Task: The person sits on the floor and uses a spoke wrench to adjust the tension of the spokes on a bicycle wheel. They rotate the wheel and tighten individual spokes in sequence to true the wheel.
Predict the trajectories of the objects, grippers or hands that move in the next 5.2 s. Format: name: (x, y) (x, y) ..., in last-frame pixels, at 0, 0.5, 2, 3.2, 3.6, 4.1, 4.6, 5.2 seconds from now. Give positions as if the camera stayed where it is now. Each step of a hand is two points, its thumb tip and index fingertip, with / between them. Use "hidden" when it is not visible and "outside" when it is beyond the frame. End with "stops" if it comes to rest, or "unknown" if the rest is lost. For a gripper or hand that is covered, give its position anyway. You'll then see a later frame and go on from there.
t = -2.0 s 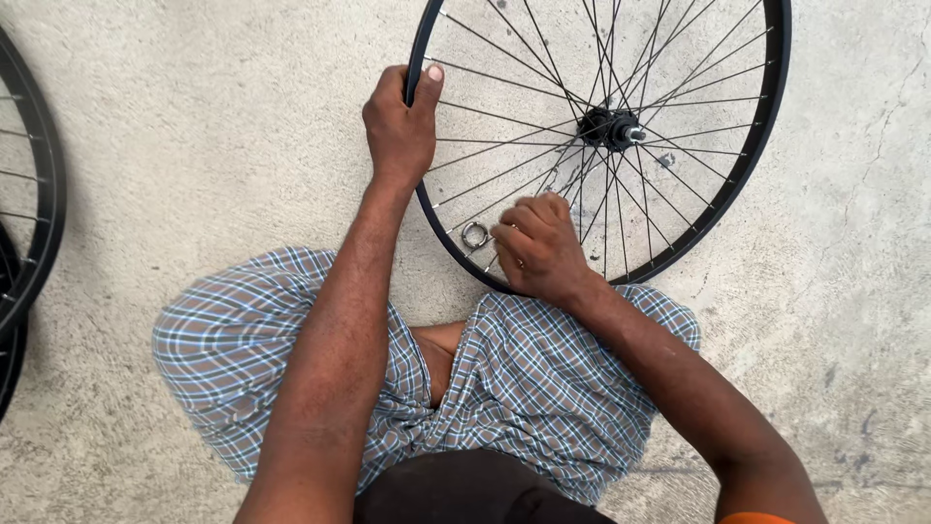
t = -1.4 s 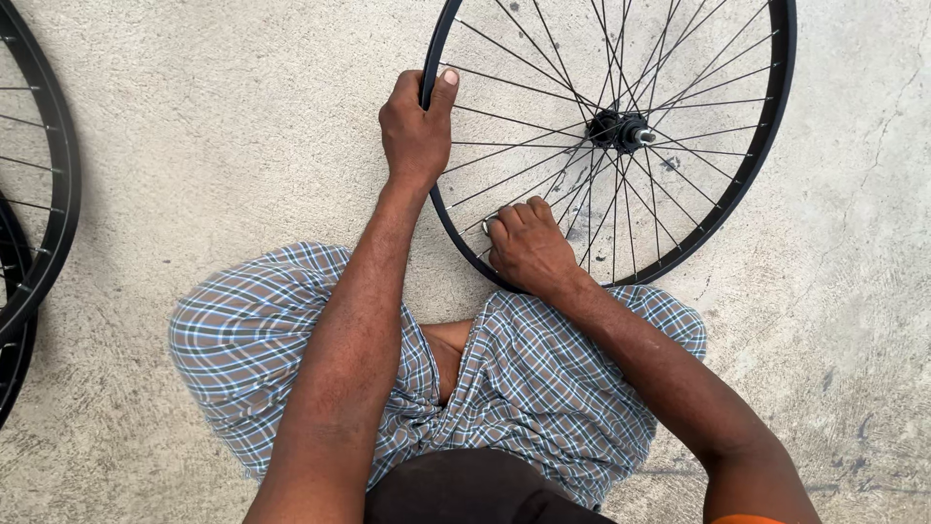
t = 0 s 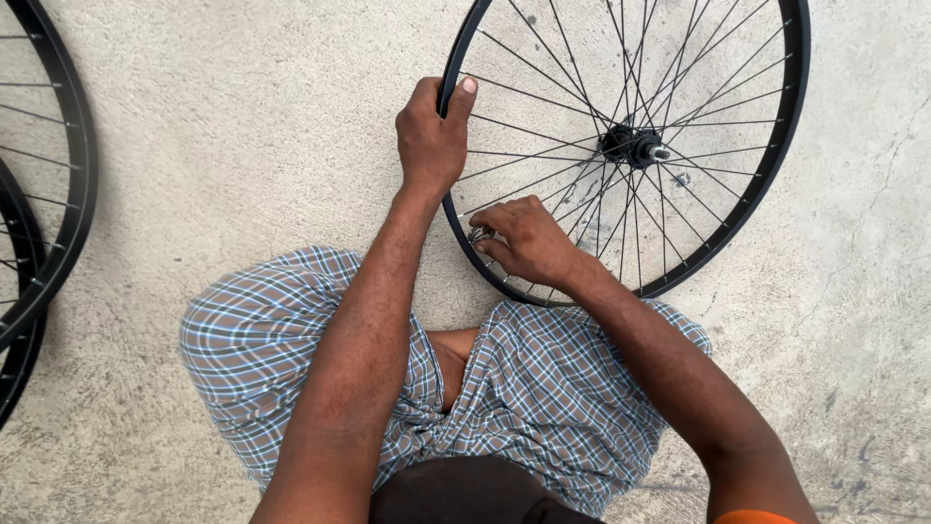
left hand: (470, 83)/(461, 106) (471, 83)/(461, 106) (457, 82)/(449, 103) (444, 66)/(454, 92) (453, 73)/(459, 97) (458, 74)/(464, 95) (460, 71)/(463, 98) (465, 69)/(468, 91)
right hand: (478, 249)/(473, 226) (487, 247)/(476, 216) (494, 225)/(497, 223) (499, 220)/(490, 217) (481, 236)/(472, 223) (488, 252)/(480, 214) (489, 221)/(486, 216) (474, 230)/(486, 234)

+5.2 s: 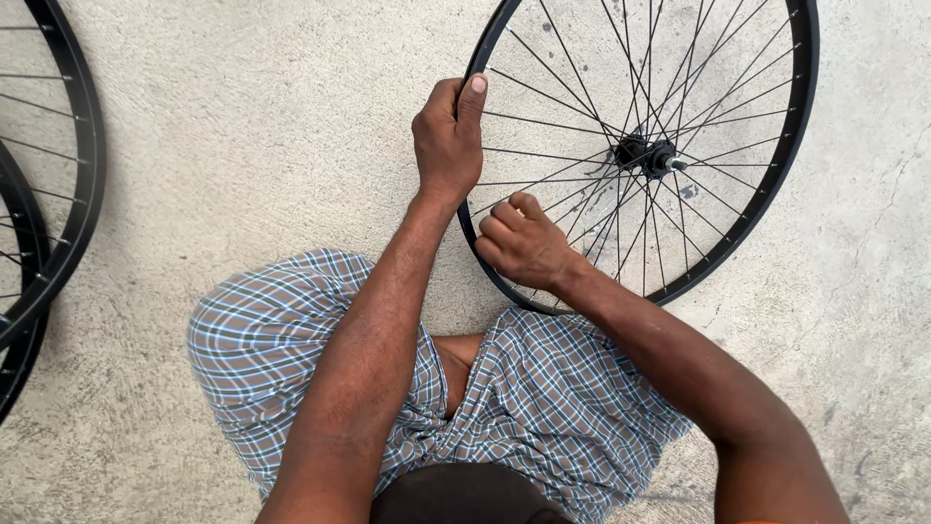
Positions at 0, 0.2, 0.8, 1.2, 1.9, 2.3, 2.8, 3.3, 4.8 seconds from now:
round silver spoke wrench: hidden hidden hidden (496, 238) (487, 191) (480, 204) (479, 236) (484, 237) (479, 245)
left hand: (480, 82)/(481, 103) (480, 83)/(480, 104) (480, 83)/(481, 106) (482, 82)/(484, 103) (477, 82)/(471, 115) (481, 85)/(475, 111) (469, 88)/(466, 113) (475, 87)/(469, 115) (464, 88)/(462, 110)
right hand: (482, 241)/(494, 245) (501, 240)/(496, 239) (495, 243)/(499, 234) (508, 234)/(503, 228) (488, 193)/(486, 185) (480, 211)/(474, 195) (486, 231)/(487, 220) (486, 251)/(491, 223) (489, 257)/(483, 236)

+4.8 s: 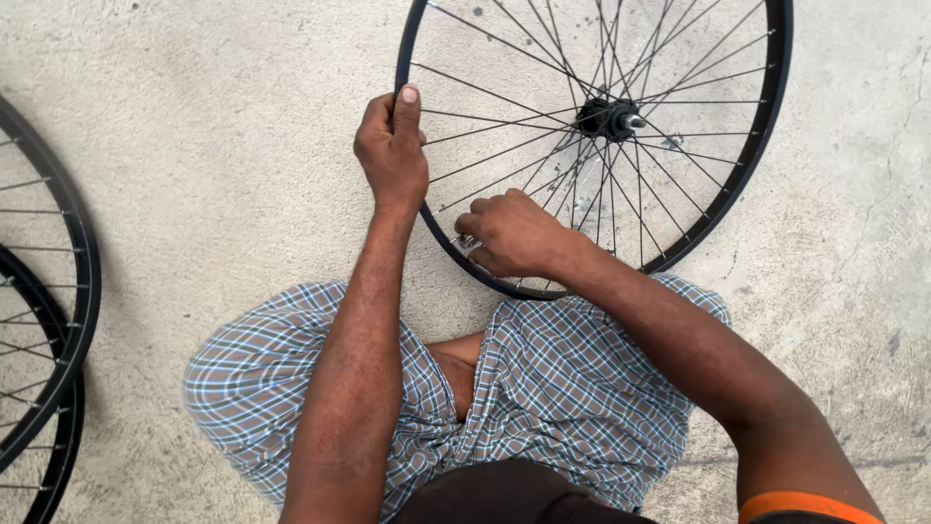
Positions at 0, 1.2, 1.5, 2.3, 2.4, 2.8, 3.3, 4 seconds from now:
round silver spoke wrench: (467, 242) (471, 230) (474, 190) (436, 212) (433, 211) (456, 198) (465, 221) (452, 224)
left hand: (411, 92)/(418, 113) (414, 88)/(423, 111) (411, 88)/(421, 108) (394, 96)/(409, 123) (390, 95)/(406, 124) (386, 97)/(402, 124) (401, 94)/(401, 89) (412, 92)/(407, 83)
right hand: (479, 252)/(469, 232) (484, 256)/(472, 231) (473, 211)/(472, 197) (440, 219)/(439, 200) (440, 213)/(437, 198) (457, 211)/(462, 204) (481, 226)/(468, 222) (459, 240)/(449, 224)

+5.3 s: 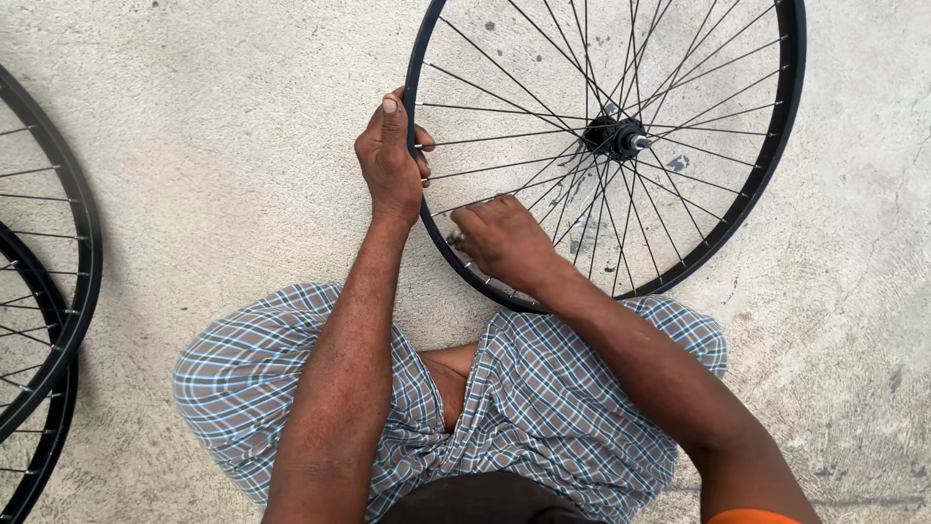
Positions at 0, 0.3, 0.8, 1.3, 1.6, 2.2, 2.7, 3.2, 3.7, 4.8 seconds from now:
left hand: (388, 99)/(416, 92) (404, 104)/(420, 93) (405, 102)/(421, 94) (405, 102)/(418, 92) (409, 103)/(423, 94) (411, 102)/(423, 90) (411, 103)/(420, 95) (411, 102)/(423, 92) (414, 101)/(424, 91) (399, 102)/(417, 114)
right hand: (456, 244)/(454, 219) (471, 258)/(454, 220) (474, 244)/(465, 231) (467, 232)/(468, 227) (468, 252)/(465, 241) (469, 253)/(451, 223) (463, 240)/(466, 238) (471, 220)/(475, 224) (475, 251)/(450, 222) (462, 241)/(456, 223)

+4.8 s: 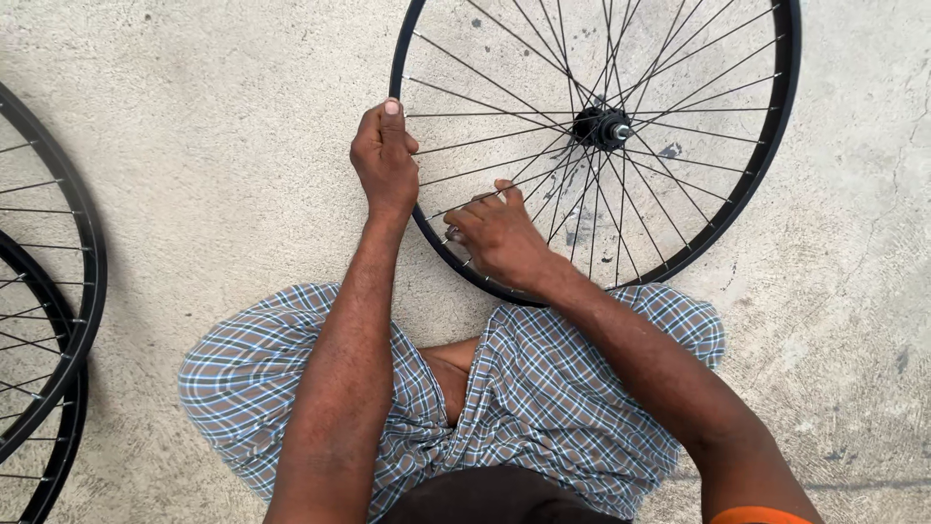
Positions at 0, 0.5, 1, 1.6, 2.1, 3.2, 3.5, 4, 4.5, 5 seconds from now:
round silver spoke wrench: (454, 234) (450, 239) (459, 241) (487, 210) (451, 226) (454, 228) (455, 229) (467, 229) (461, 234) (464, 237)
left hand: (390, 104)/(409, 116) (391, 100)/(410, 119) (395, 89)/(410, 102) (428, 109)/(421, 129) (420, 100)/(419, 126) (411, 99)/(420, 118) (415, 99)/(426, 120) (423, 95)/(437, 122) (413, 93)/(432, 127) (370, 97)/(419, 119)
right hand: (459, 239)/(453, 221) (453, 247)/(446, 227) (468, 231)/(472, 240) (492, 220)/(495, 214) (448, 233)/(444, 214) (486, 216)/(474, 216) (452, 224)/(457, 222) (471, 248)/(464, 217) (475, 242)/(470, 239) (459, 245)/(468, 237)

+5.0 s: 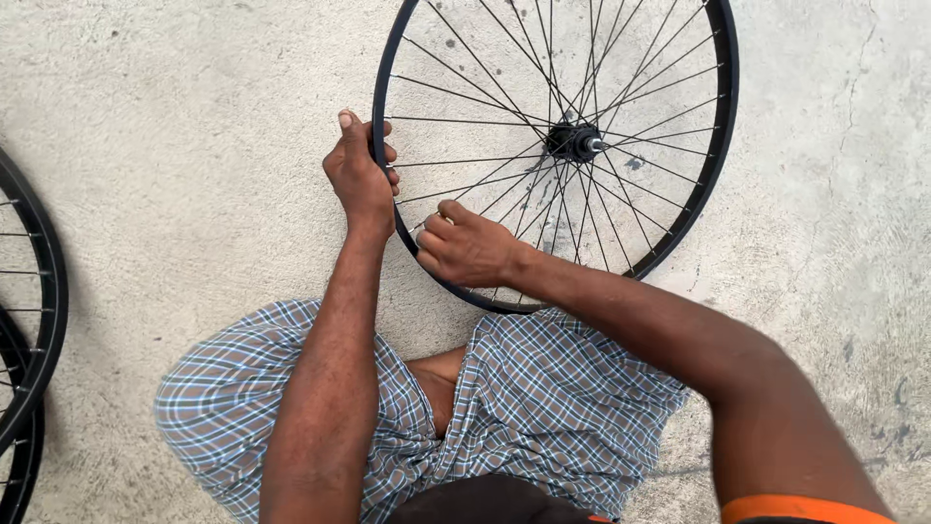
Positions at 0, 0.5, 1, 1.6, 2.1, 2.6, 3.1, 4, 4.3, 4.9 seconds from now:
round silver spoke wrench: (439, 250) (442, 253) (429, 231) (440, 221) (424, 240) (419, 243) (420, 252) (427, 244) stops
left hand: (342, 114)/(391, 135) (357, 115)/(396, 132) (369, 114)/(405, 139) (399, 115)/(395, 153) (393, 120)/(389, 160) (385, 120)/(383, 161) (382, 128)/(383, 164) (395, 121)/(393, 161) stops
right hand: (435, 257)/(443, 250) (460, 260)/(452, 247) (434, 254)/(442, 250) (453, 224)/(441, 215) (435, 237)/(422, 227) (424, 243)/(418, 228) (422, 253)/(410, 233) (435, 247)/(417, 230) (438, 245)/(419, 229) (454, 245)/(421, 228)

